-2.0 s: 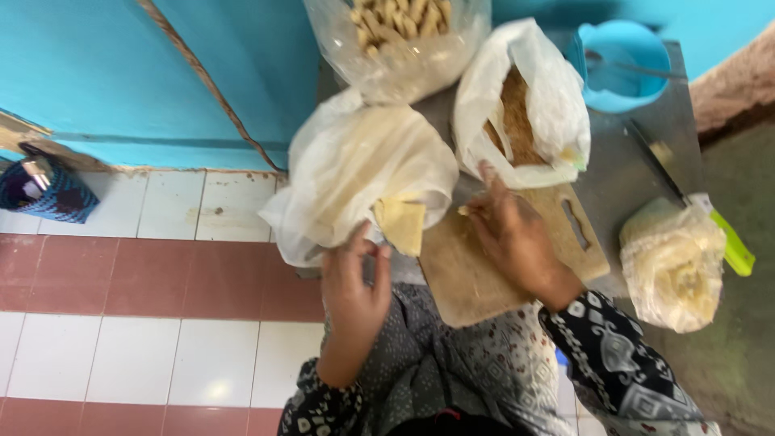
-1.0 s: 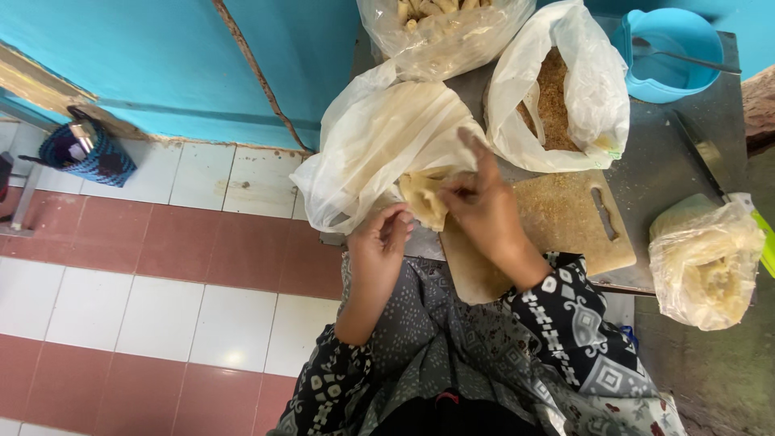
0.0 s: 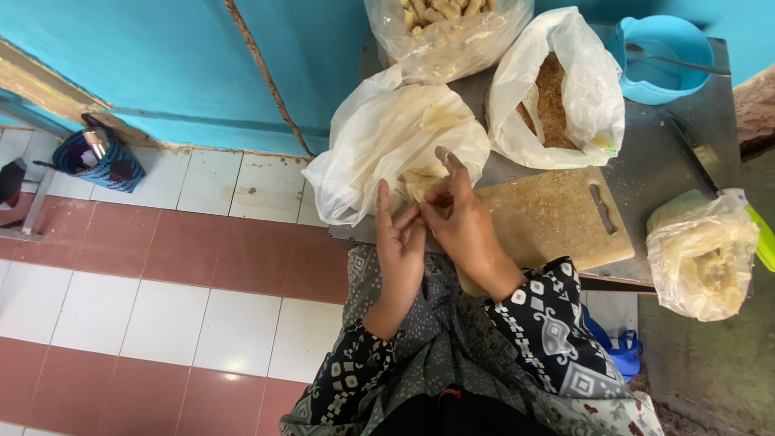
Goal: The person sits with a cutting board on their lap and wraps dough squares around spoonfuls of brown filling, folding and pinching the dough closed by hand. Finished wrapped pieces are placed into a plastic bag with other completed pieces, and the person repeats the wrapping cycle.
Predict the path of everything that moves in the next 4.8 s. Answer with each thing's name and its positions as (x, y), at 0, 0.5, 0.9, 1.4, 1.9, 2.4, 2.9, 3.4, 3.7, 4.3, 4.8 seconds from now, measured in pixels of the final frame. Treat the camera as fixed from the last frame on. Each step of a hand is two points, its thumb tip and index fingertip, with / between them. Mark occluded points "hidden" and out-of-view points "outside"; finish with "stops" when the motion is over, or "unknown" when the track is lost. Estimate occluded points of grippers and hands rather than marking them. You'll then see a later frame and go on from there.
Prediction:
thin pale dough wrapper: (423, 184) (466, 185) (486, 192) (510, 200) (522, 238) (526, 244) (523, 248) (515, 241) (506, 240) (518, 238) (515, 239)
stack of yellow dough sheets: (420, 189) (425, 208) (424, 212) (432, 196) (436, 203) stops
left hand: (422, 220)/(382, 183) (407, 208)/(384, 180) (410, 214)/(380, 179) (420, 205)/(408, 168) (486, 244)/(481, 227) (505, 244)/(498, 238) (498, 241)/(492, 238) (493, 238)/(481, 239) (487, 243)/(475, 242) (493, 242)/(487, 239) (485, 248)/(487, 231)
right hand: (425, 205)/(442, 149) (499, 174)/(529, 137) (441, 169)/(442, 105) (531, 193)/(547, 153) (618, 300)/(619, 278) (678, 284)/(678, 266) (722, 314)/(689, 287) (542, 245)/(529, 227) (544, 256)/(508, 216) (541, 137)/(564, 98) (557, 121)/(578, 70)

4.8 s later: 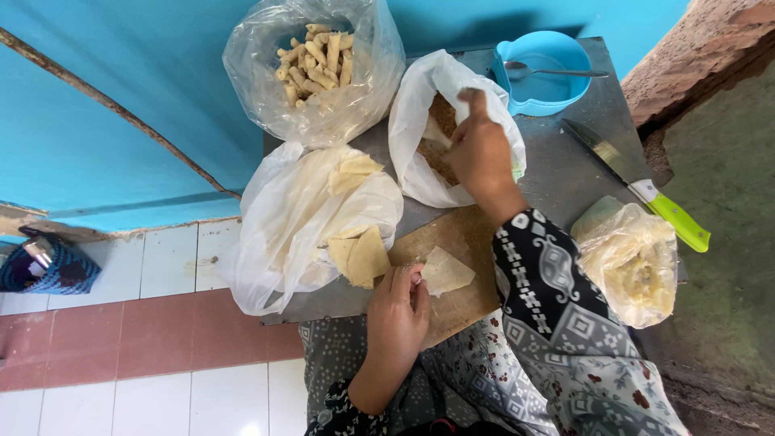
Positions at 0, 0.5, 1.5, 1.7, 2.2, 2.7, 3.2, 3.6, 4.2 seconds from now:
small cream plastic spoon: (437, 133) (445, 145) (481, 263) (473, 281) (472, 279) (470, 281) (469, 279) (486, 248) (464, 173)
left hand: (422, 285)/(418, 269) (422, 284)/(417, 264) (425, 282)/(414, 256) (427, 282)/(414, 252) (430, 281)/(414, 250) (430, 282)/(413, 249) (431, 281)/(412, 247) (435, 282)/(418, 246) (434, 286)/(434, 276)
right hand: (461, 144)/(465, 95) (477, 146)/(500, 87) (537, 262)/(553, 212) (521, 279)/(533, 227) (516, 279)/(521, 225) (513, 278)/(517, 227) (514, 277)/(517, 229) (534, 239)/(549, 196) (467, 269)/(470, 227)

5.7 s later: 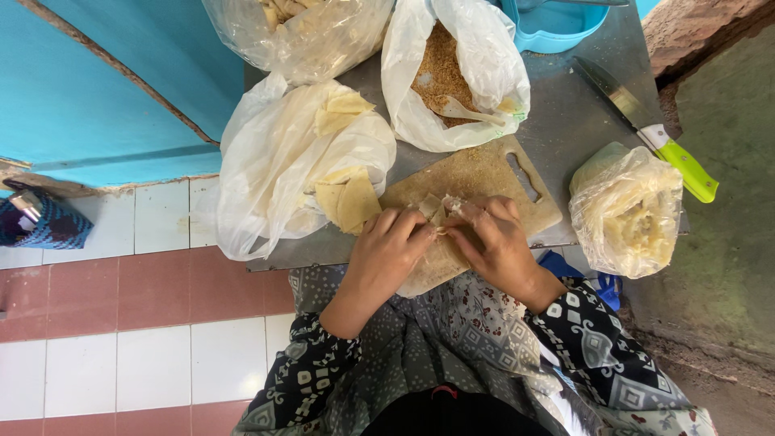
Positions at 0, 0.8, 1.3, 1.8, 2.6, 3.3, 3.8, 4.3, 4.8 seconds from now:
thin pale dough wrapper: (437, 214) (437, 211) (430, 218) (426, 219) (423, 217) (424, 208) (417, 192) hidden hidden
left hand: (426, 242)/(430, 229) (427, 222)/(421, 211) (426, 216)/(417, 216) (427, 228)/(423, 189) (426, 229)/(413, 168) (404, 216)/(407, 172) (273, 165)/(202, 160) (295, 177)/(293, 181) (328, 175)/(336, 186)
right hand: (449, 232)/(452, 205) (437, 226)/(437, 194) (437, 214)/(441, 182) (436, 229)/(436, 183) (431, 223)/(434, 177) (438, 220)/(435, 177) (429, 194)/(415, 156) unknown

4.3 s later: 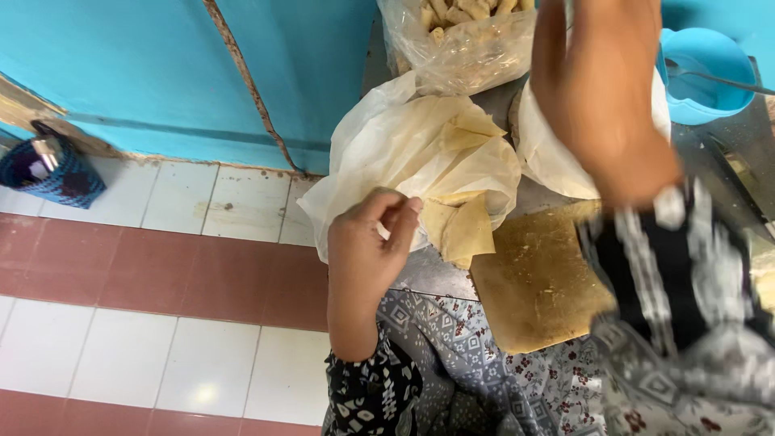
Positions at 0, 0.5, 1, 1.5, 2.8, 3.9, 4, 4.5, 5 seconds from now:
thin pale dough wrapper: (469, 230) (474, 230) (473, 225) (479, 226) (438, 217) (480, 233) (486, 225) (542, 274) (527, 292)
stack of yellow dough sheets: (458, 231) (464, 236) (459, 235) (501, 245) (468, 243) (478, 264) (478, 258) (467, 244) (467, 244)
left hand: (412, 200)/(406, 204) (443, 206)/(441, 219) (448, 214)/(449, 223) (463, 232)/(468, 223) (413, 212)/(414, 198) (465, 226)/(461, 192) (461, 223)/(459, 193) (421, 241)/(417, 202) (508, 270)/(498, 265)

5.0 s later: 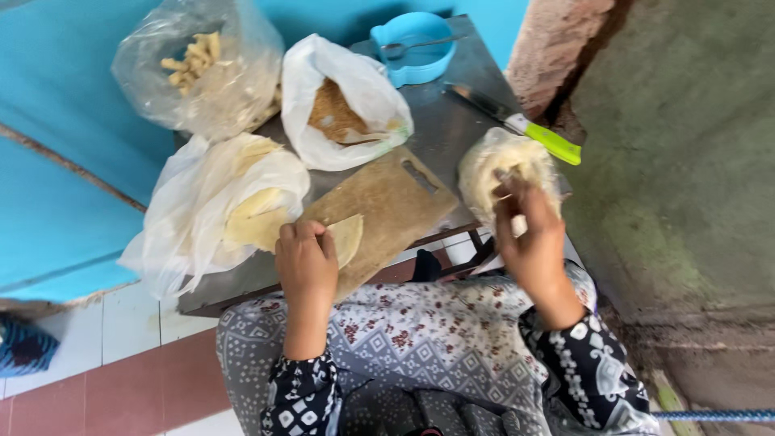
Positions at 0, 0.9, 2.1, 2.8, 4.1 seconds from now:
small cream plastic spoon: (361, 137) (361, 137) (357, 135) (350, 123) (400, 213)
thin pale dough wrapper: (344, 239) (371, 229) stops
left hand: (328, 230)/(319, 229) (348, 238)/(328, 207) (357, 234)/(347, 232) (356, 240)/(347, 217) (351, 236)/(331, 211)
right hand: (494, 209)/(491, 187) (444, 214)/(415, 204) (386, 134)/(384, 104) (379, 101)/(369, 88) (440, 188)/(441, 178)

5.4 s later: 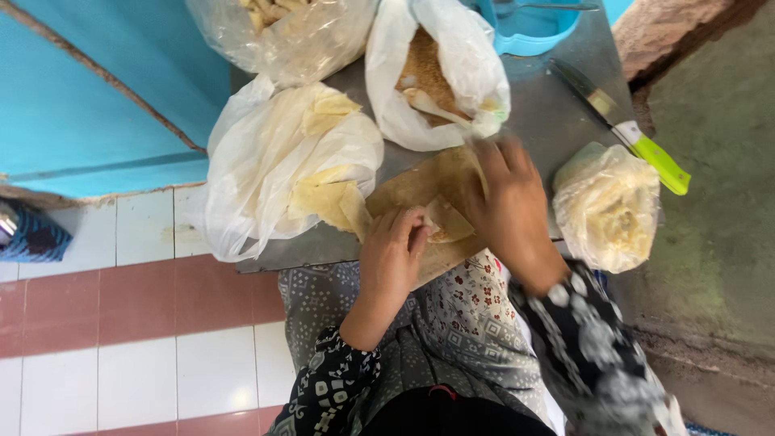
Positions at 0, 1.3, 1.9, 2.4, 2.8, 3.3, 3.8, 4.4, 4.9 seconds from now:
thin pale dough wrapper: (447, 222) (437, 220) (440, 218) (438, 215) (439, 213) (444, 220) (443, 217) (433, 214) (431, 209)
left hand: (426, 229)/(422, 214) (423, 249)/(429, 230) (425, 240)/(427, 232) (430, 234)/(425, 225) (435, 229)/(423, 224) (432, 224)/(428, 217) (433, 225)/(424, 218) (437, 219)/(437, 177) (406, 204)/(384, 159)
right hand: (470, 182)/(472, 147) (467, 264)/(456, 247) (448, 245)/(459, 234) (450, 244)/(446, 224) (445, 229)/(452, 222) (445, 236)/(449, 223) (447, 230)/(454, 206) (446, 223)/(457, 202) (445, 221)/(449, 183)

